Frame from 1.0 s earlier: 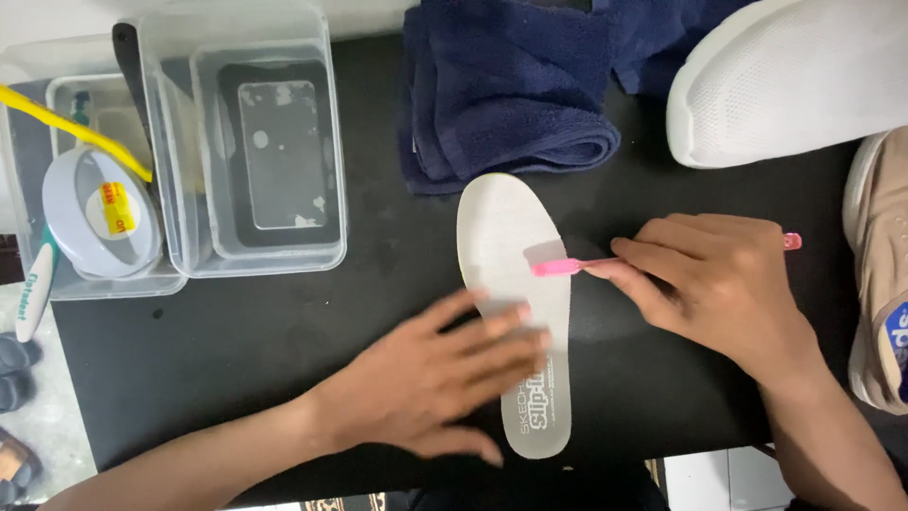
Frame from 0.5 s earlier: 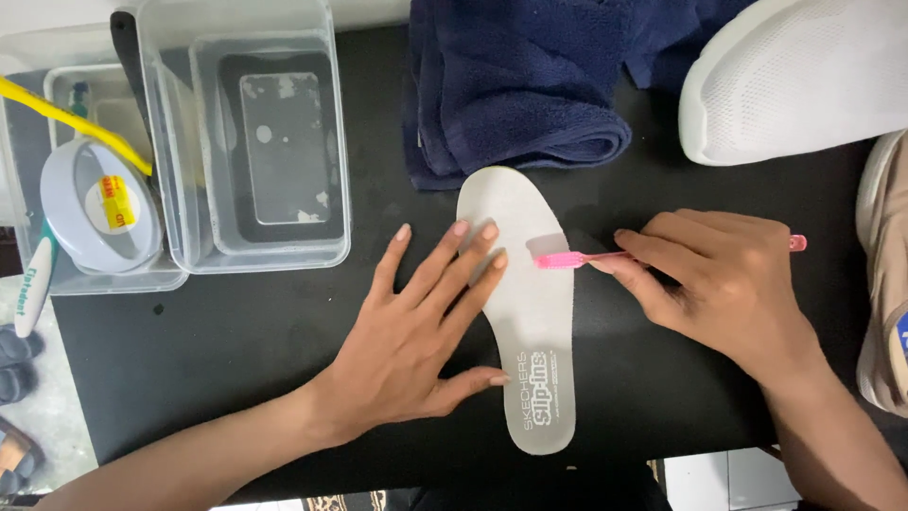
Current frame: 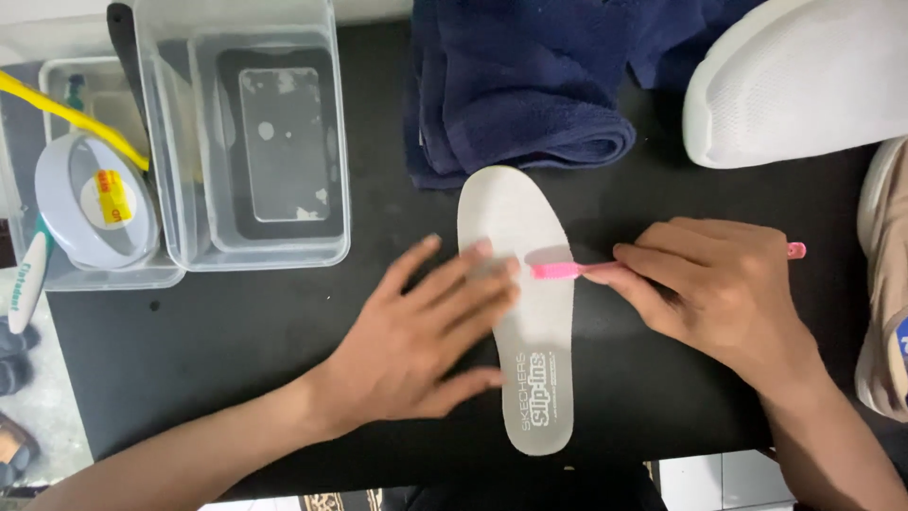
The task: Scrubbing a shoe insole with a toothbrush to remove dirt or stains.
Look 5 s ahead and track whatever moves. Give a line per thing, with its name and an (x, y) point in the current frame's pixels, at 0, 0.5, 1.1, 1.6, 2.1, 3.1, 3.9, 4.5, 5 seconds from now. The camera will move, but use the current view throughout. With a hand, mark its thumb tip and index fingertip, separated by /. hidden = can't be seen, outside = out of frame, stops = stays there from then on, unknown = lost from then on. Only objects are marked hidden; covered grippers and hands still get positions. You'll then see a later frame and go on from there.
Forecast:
pink toothbrush: (668, 261) (652, 297) (617, 315) (621, 306) (631, 313) (600, 205) (599, 302) (635, 219) (609, 260)
left hand: (512, 379)/(519, 303) (508, 357)/(513, 264) (518, 391)/(514, 262) (518, 393)/(509, 252) (519, 393)/(508, 250) (517, 395)/(452, 225) (516, 391)/(466, 227) (516, 393)/(453, 224) (517, 391)/(460, 223)
right hand: (585, 272)/(624, 268) (568, 337)/(610, 326) (533, 347)/(575, 335) (539, 333)/(563, 320) (552, 341)/(587, 330) (511, 240)/(537, 215) (524, 319)/(550, 301) (542, 209)/(574, 205) (527, 268)/(551, 257)

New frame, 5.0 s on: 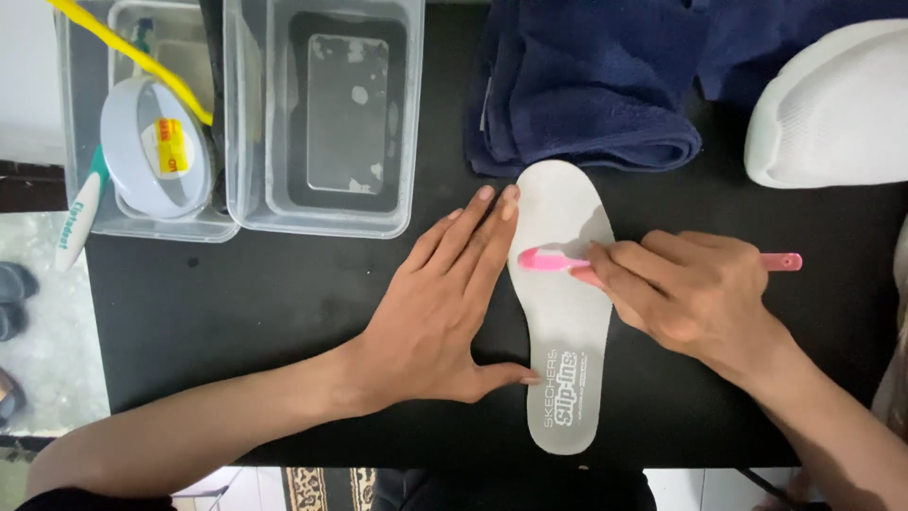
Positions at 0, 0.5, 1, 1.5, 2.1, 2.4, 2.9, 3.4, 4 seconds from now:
pink toothbrush: (660, 261) (654, 326) (662, 296) (687, 226) (672, 317) (672, 347) (711, 251) (698, 272) (701, 354)
left hand: (549, 384)/(516, 209) (550, 384)/(527, 216) (547, 381)/(528, 219) (546, 382)/(528, 223) stops
right hand: (573, 262)/(599, 254) (580, 334)/(596, 318) (625, 293)/(599, 296) (638, 203)/(611, 208) (630, 309)/(601, 301) (619, 339)/(602, 329) (651, 225)/(642, 225) (651, 251)/(629, 264) (651, 342)/(626, 332)

